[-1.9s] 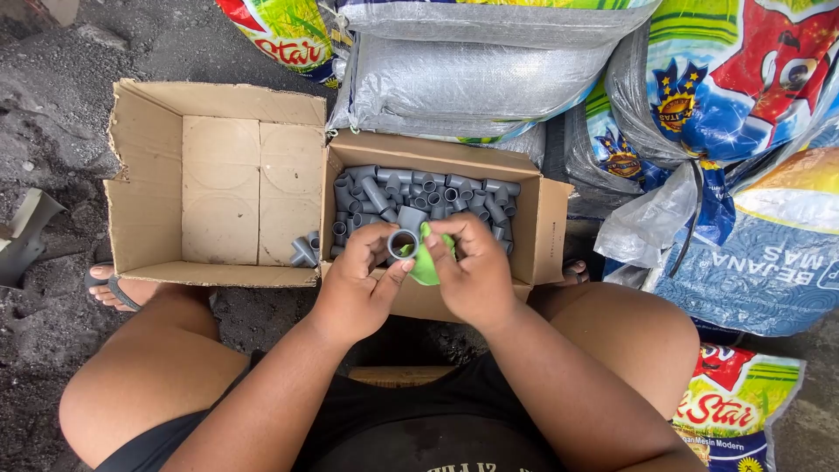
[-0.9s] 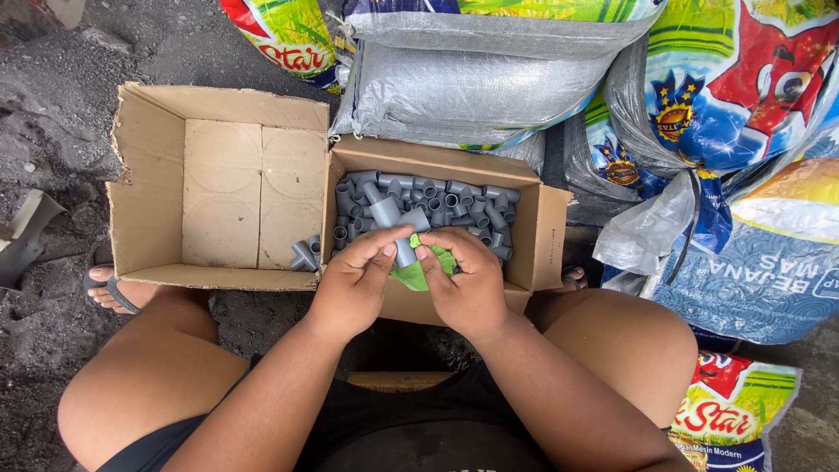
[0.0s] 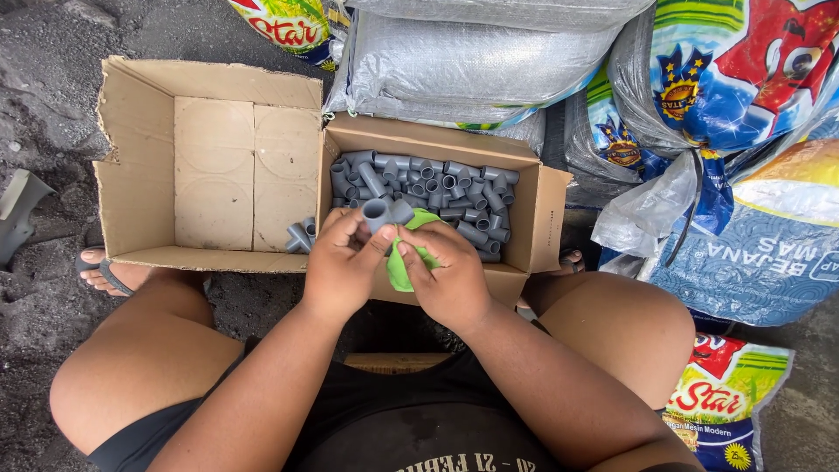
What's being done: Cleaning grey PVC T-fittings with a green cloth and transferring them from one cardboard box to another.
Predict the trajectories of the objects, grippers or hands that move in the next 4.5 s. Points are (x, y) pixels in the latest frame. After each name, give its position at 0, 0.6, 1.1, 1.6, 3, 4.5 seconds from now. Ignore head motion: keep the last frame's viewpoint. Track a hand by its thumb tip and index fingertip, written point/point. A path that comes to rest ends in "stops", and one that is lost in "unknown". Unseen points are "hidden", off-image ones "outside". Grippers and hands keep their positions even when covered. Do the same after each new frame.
grey PVC T-fitting: (383, 214) (393, 216) (403, 212) (404, 222) (403, 228) (389, 232)
green cloth: (409, 254) (423, 242) (405, 262) (422, 248) (431, 242) (412, 257)
left hand: (388, 228)/(380, 214) (397, 236)/(385, 215) (389, 226)/(394, 230) (384, 222)/(395, 266) (408, 247)/(390, 224) (396, 244)/(390, 210)
right hand: (404, 243)/(395, 224) (434, 218)/(424, 207) (404, 238)/(399, 228) (432, 221)/(427, 210) (435, 231)/(427, 218) (417, 239)/(416, 224)

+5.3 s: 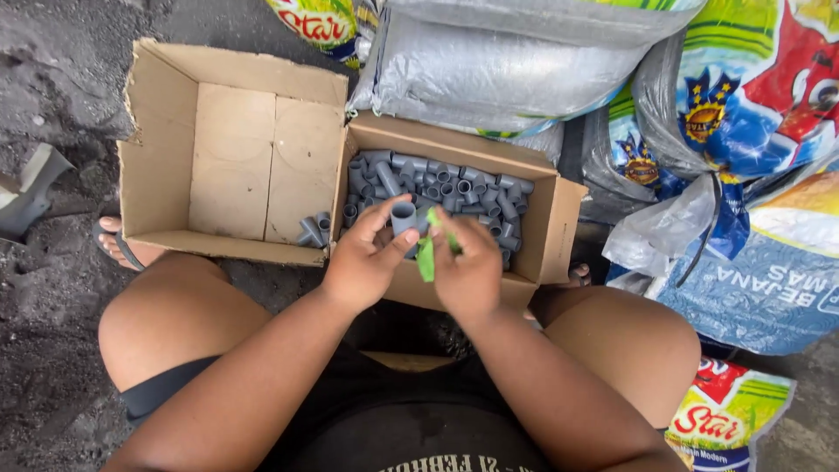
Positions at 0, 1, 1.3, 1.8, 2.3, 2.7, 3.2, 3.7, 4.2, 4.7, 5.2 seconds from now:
grey PVC T-fitting: (405, 223) (411, 230) (405, 236) (403, 244) (405, 235) (404, 235) (410, 243) (406, 237) (399, 238) (405, 229) (406, 229)
left hand: (410, 233)/(405, 198) (389, 218)/(403, 203) (384, 214)/(405, 222) (381, 220)/(402, 234) (412, 243)/(404, 219) (412, 242)/(401, 217) (410, 247)/(410, 232) (398, 248)/(401, 249) (395, 246)/(390, 251) (399, 232)/(398, 241) (400, 248)/(395, 258)
right hand: (438, 230)/(434, 205) (441, 220)/(437, 209) (433, 226)/(428, 215) (426, 234)/(416, 223) (440, 218)/(438, 209) (439, 222)/(432, 212) (437, 220)/(431, 216) (414, 241)/(406, 234) (424, 232)/(415, 218) (432, 226)/(424, 219) (414, 240)/(403, 233)

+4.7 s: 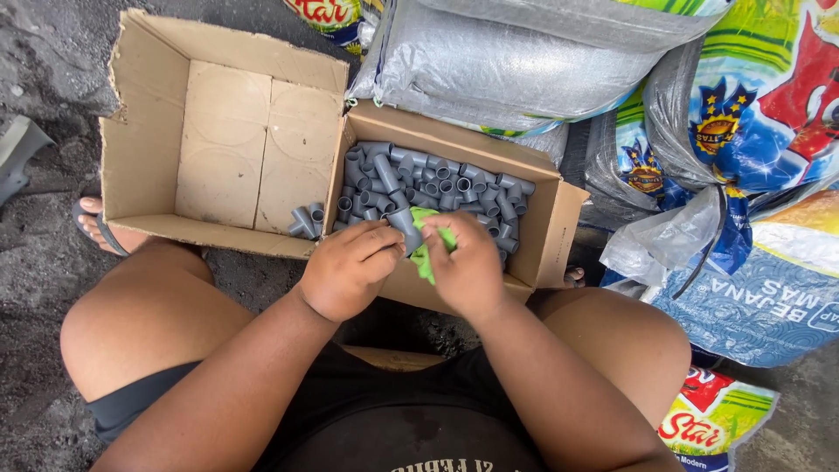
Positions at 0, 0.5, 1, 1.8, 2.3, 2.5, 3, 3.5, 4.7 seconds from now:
grey PVC T-fitting: (405, 229) (406, 229) (406, 228) (403, 231) (419, 230) (412, 231) (397, 258) (392, 248) (401, 260)
green cloth: (430, 241) (427, 235) (427, 247) (424, 258) (428, 257) (434, 248) (424, 255) (421, 250) (432, 236)
left hand: (399, 233)/(398, 242) (399, 248)/(392, 258) (409, 249)/(396, 250) (378, 211)/(396, 246) (404, 228)/(412, 239) (408, 239)/(407, 228) (413, 270)/(420, 246) (407, 252)/(408, 235) (407, 262)/(412, 243)
right hand: (433, 227)/(425, 219) (413, 240)/(402, 232) (436, 233)/(430, 221) (433, 239)/(424, 228) (446, 233)/(444, 226) (450, 233)/(452, 226) (433, 234)/(429, 225) (428, 235)/(413, 224) (385, 274)/(412, 220)

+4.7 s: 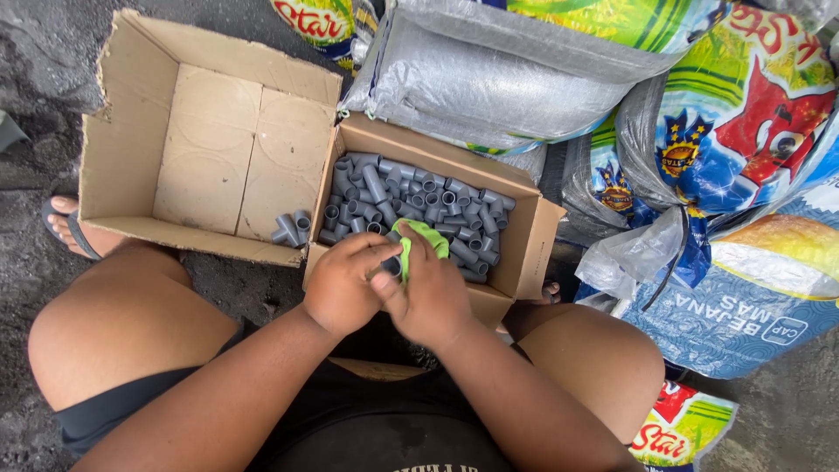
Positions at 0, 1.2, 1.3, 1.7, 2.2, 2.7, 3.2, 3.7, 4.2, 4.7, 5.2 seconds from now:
grey PVC T-fitting: (389, 265) (404, 228) (401, 233) (403, 226) (398, 236) (388, 229) (380, 239) (386, 236) (381, 227) (375, 222) (370, 227)
green cloth: (419, 243) (440, 239) (440, 239) (429, 242) (422, 249) (417, 242) (404, 232) (406, 259) (416, 242) (413, 267) (417, 240)
left hand: (396, 266)/(400, 248) (401, 237)/(397, 217) (413, 249)/(405, 219) (418, 237)/(407, 197) (399, 268)/(394, 222) (388, 261)/(389, 207) (382, 266)/(379, 208) (389, 245)/(390, 214) (384, 239)/(381, 208) (390, 229)/(373, 199) (376, 230)/(362, 204)
right hand: (374, 277)/(400, 227) (396, 264)/(419, 211) (392, 266)/(426, 209) (410, 253)/(418, 222) (403, 258)/(398, 254) (408, 237)/(402, 224) (400, 241)/(396, 227) (416, 241)/(409, 216) (387, 255)/(402, 206) (402, 250)/(384, 229) (385, 258)/(383, 228)

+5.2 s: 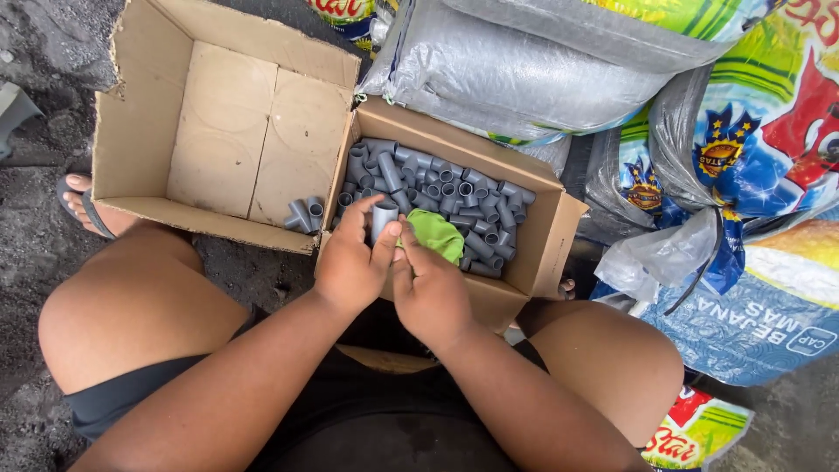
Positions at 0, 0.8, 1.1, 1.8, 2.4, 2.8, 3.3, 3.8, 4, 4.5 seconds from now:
grey PVC T-fitting: (385, 220) (395, 236) (382, 223) (425, 244) (401, 214) (398, 209) (406, 217) (406, 219) (409, 216) (413, 222)
left hand: (392, 225)/(377, 196) (411, 249)/(406, 234) (399, 233)/(395, 214) (422, 254)/(429, 232) (404, 226)/(399, 212) (398, 220)/(394, 210) (411, 235)/(405, 225) (411, 239)/(408, 229) (412, 236)/(405, 221) (408, 243)/(405, 209)
right hand: (400, 254)/(399, 223) (408, 276)/(419, 212) (412, 248)/(405, 223) (408, 251)/(406, 246) (401, 271)/(426, 214) (396, 264)/(412, 217) (428, 241)/(438, 202) (421, 244)/(417, 231) stops

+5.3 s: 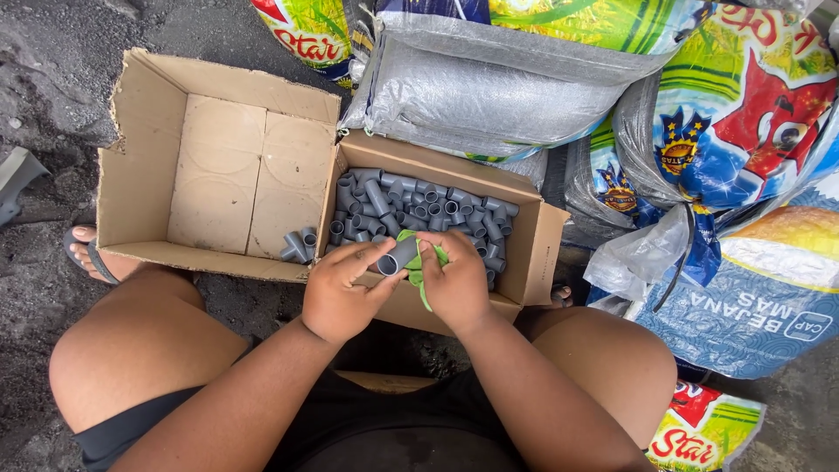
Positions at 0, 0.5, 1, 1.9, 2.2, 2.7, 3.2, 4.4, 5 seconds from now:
grey PVC T-fitting: (392, 260) (402, 241) (406, 235) (402, 243) (398, 242) (392, 251) (389, 248) (284, 243) (249, 233)
green cloth: (418, 260) (423, 263) (430, 260) (428, 262) (425, 254) (421, 249) (417, 252) (391, 260) (392, 271)
left hand: (401, 271)/(396, 241) (395, 262)/(378, 243) (392, 256)/(395, 263) (389, 253)/(379, 259) (395, 260)/(385, 242) (402, 270)/(398, 247) (400, 268)/(385, 237) (293, 258)/(269, 240) (346, 263)/(333, 241)
right hand: (427, 243)/(420, 234) (408, 257)/(398, 244) (438, 231)/(431, 220) (420, 252)/(413, 239) (422, 243)/(419, 233) (413, 254)/(407, 241) (410, 256)/(401, 236) (302, 260)/(294, 245) (351, 233)/(356, 227)

